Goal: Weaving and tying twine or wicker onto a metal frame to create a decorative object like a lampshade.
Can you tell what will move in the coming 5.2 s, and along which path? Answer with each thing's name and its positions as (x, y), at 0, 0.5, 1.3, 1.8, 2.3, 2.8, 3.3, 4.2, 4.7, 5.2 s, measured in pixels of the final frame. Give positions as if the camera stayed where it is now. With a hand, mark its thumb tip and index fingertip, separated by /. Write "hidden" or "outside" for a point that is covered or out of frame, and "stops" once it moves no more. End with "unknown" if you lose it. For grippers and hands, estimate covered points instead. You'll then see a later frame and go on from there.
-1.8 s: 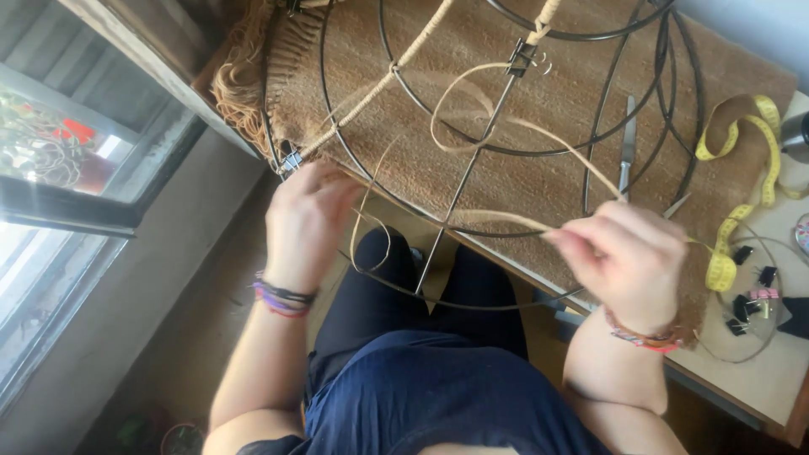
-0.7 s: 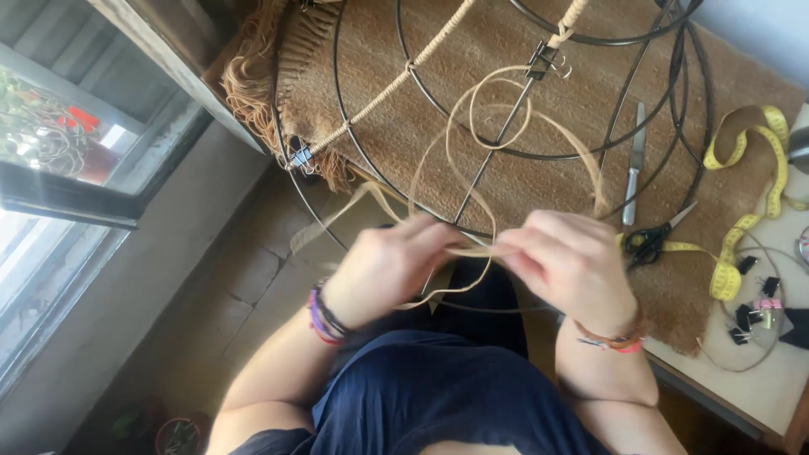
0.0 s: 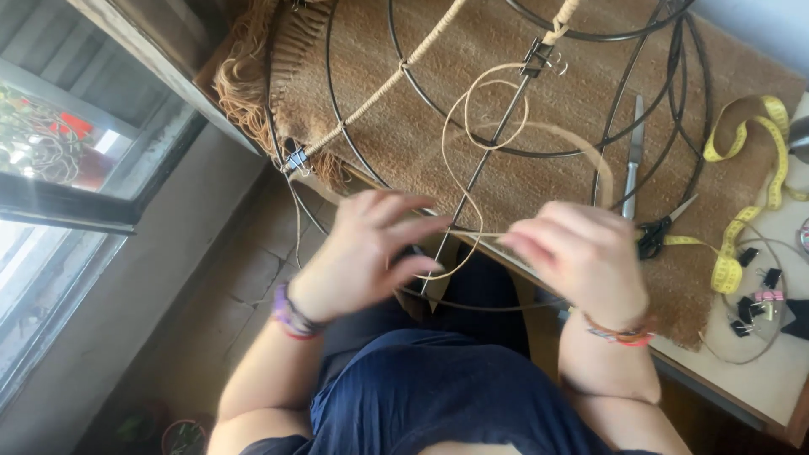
long tan wicker strand: (474, 234) (442, 241) (514, 178) (508, 204) (469, 144) (412, 143) (403, 118) (454, 204) (420, 179) (424, 146)
left hand: (443, 270)/(445, 228) (394, 205)/(422, 174) (469, 161)/(463, 161) (422, 187)/(406, 197) (490, 295)/(495, 223) (494, 278)/(505, 223) (493, 277)/(506, 233) (374, 208)/(385, 186) (291, 175)/(301, 177) (384, 132)/(387, 75)
right hand: (508, 231)/(513, 234) (482, 238)/(481, 237) (550, 182)/(567, 182) (601, 225)/(612, 226) (482, 259)/(498, 255) (485, 254)/(506, 266) (489, 255)/(507, 256) (521, 230)/(522, 232) (530, 216)/(525, 209) (584, 107)/(588, 76)

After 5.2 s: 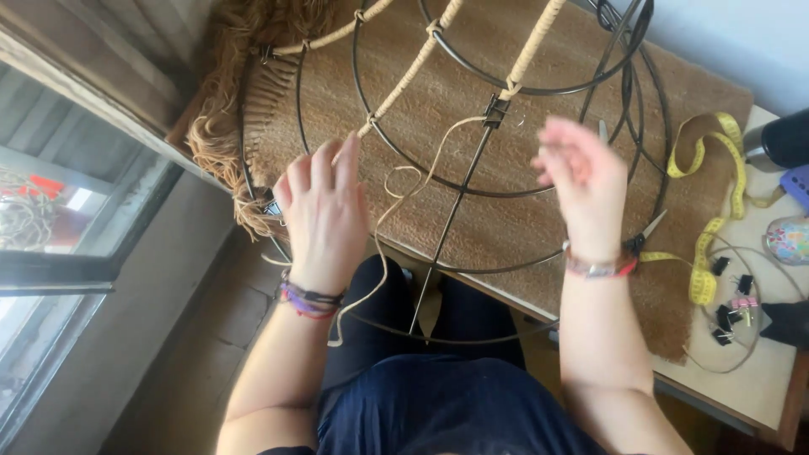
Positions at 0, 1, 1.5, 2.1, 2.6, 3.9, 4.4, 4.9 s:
long tan wicker strand: (398, 200) (365, 141) (363, 144) (483, 131) (474, 137) (473, 131) stops
black binder clip: (497, 111) (603, 143) (606, 141) stops
knife with gray handle: (603, 131) (603, 131) (623, 152) (640, 170) (612, 178) (717, 52) (742, 98) (638, 206)
left hand: (357, 189)/(355, 139) (488, 122)/(491, 134) (492, 132)/(490, 136) (483, 128)/(487, 129) (466, 130)/(471, 130) (467, 134)/(465, 139) (466, 136)/(466, 138) (465, 135)/(470, 135)
right hand: (547, 153)/(548, 124) (614, 150)/(609, 159) (633, 127)/(625, 64) (619, 229)/(613, 202) (599, 224)/(621, 207) (722, 113)/(728, 86) (744, 165)/(755, 137) (620, 245)/(642, 226)

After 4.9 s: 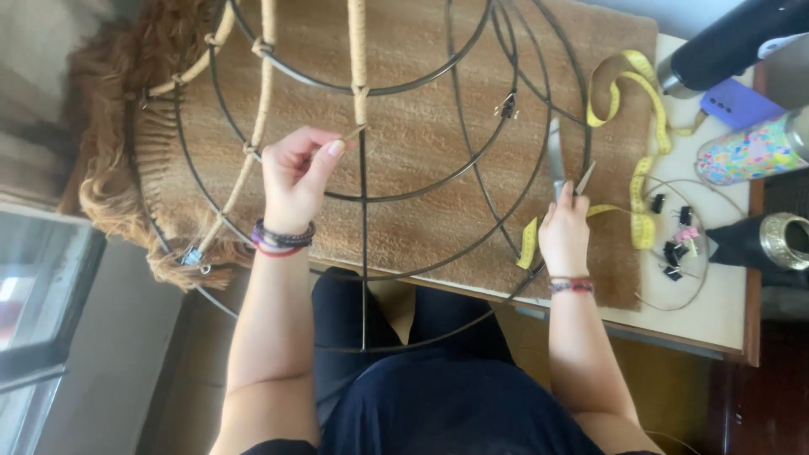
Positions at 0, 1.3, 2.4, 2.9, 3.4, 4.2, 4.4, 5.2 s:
long tan wicker strand: (353, 133) (345, 134) (340, 142) (341, 138) (341, 136) (360, 130) (354, 127) (367, 117)
knife with gray handle: (556, 164) (557, 133) (355, 297) (358, 264) (375, 265) (540, 172) (526, 163) (526, 163)
left hand: (342, 141)/(348, 139) (333, 148)/(346, 138) (325, 150)/(348, 144) (327, 148)/(348, 142) (327, 146)/(348, 139) (342, 144)/(356, 133) (351, 149)/(367, 132) (382, 121)/(374, 128)
right hand: (554, 205)/(569, 181) (538, 181)/(556, 174) (349, 318)/(355, 329) (356, 301)/(360, 312) (373, 293)/(371, 291) (534, 221)/(531, 191) (473, 180)/(446, 181) (380, 117)/(375, 121)

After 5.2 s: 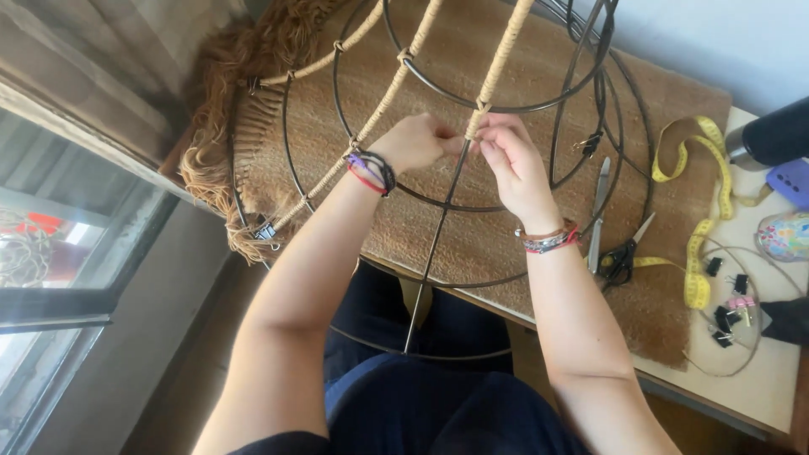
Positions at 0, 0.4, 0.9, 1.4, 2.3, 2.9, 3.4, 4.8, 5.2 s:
long tan wicker strand: (465, 139) (495, 186) (529, 259) (417, 265) (483, 178) (525, 240) (456, 130) (463, 217) (391, 326)
left hand: (477, 145)/(462, 150) (435, 148)/(447, 175) (444, 143)/(438, 144) (441, 131)/(438, 135) (366, 133)/(350, 107) (441, 170)/(437, 164) (453, 162)/(457, 161) (421, 150)/(418, 156) (434, 153)/(422, 156)
right hand: (483, 140)/(476, 143) (487, 241)/(489, 238) (548, 242)/(558, 216) (479, 150)/(478, 113) (517, 169)/(513, 190) (660, 239)/(681, 293) (479, 156)/(472, 137) (511, 205)/(509, 194) (487, 170)/(496, 161)

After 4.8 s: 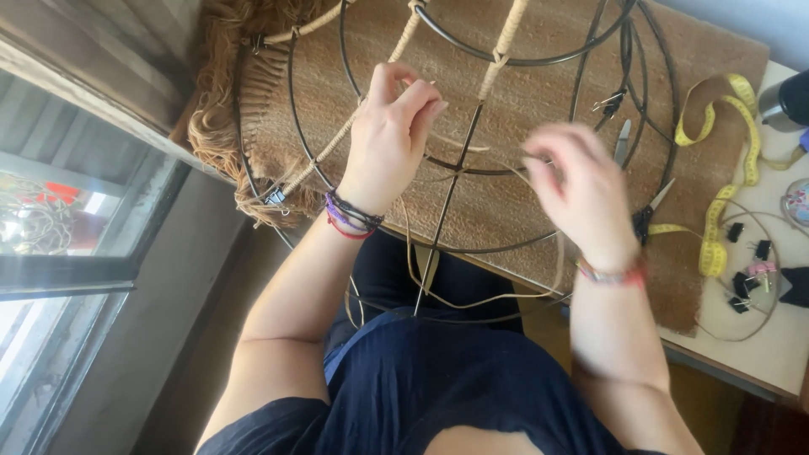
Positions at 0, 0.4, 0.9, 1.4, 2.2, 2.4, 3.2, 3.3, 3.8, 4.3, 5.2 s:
long tan wicker strand: (480, 173) (406, 284) (457, 158) (507, 189) (474, 228) (452, 258) (495, 217) (490, 200) (465, 236) (470, 226) (526, 189)
left hand: (438, 101)/(434, 108) (450, 105)/(437, 109) (479, 105)/(467, 124) (461, 106)/(454, 126) (464, 104)/(462, 115) (459, 107)/(454, 117) (449, 114)/(459, 118) (449, 114)/(460, 116) (467, 110)/(484, 108) (437, 86)/(434, 92) (449, 124)/(441, 121)
right hand: (531, 160)/(529, 149) (505, 125)/(515, 116) (499, 93)/(490, 101) (549, 212)/(560, 209) (470, 148)/(460, 118) (488, 140)/(485, 110) (524, 151)/(552, 122) (510, 204)/(533, 186) (486, 151)/(488, 150) (475, 126)/(468, 83) (652, 177)/(689, 231)

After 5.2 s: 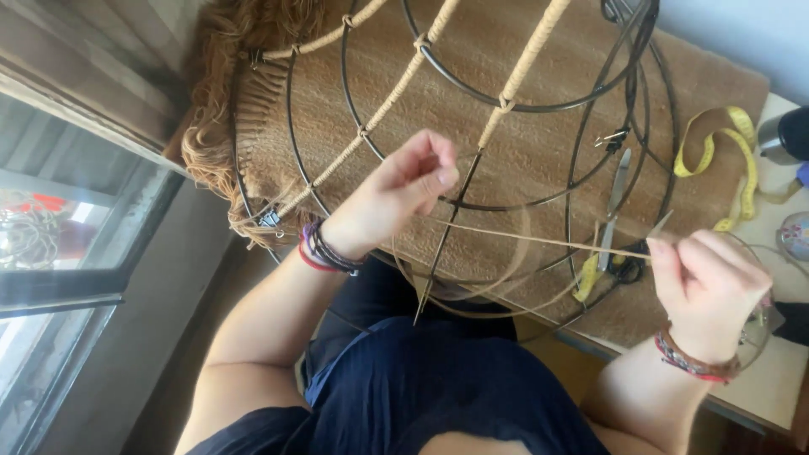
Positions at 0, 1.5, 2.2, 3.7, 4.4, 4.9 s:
long tan wicker strand: (531, 239) (516, 244) (466, 235) (475, 236) (489, 241) (506, 247)
left hand: (455, 174)/(446, 170) (450, 163)/(450, 149) (447, 143)/(430, 154) (462, 163)/(474, 164) (456, 125)/(450, 116) (465, 175)/(470, 179)
right hand: (659, 231)/(694, 288) (594, 268)/(598, 265) (498, 151)/(494, 126) (478, 175)/(486, 147) (515, 182)/(513, 193) (542, 251)/(540, 252)

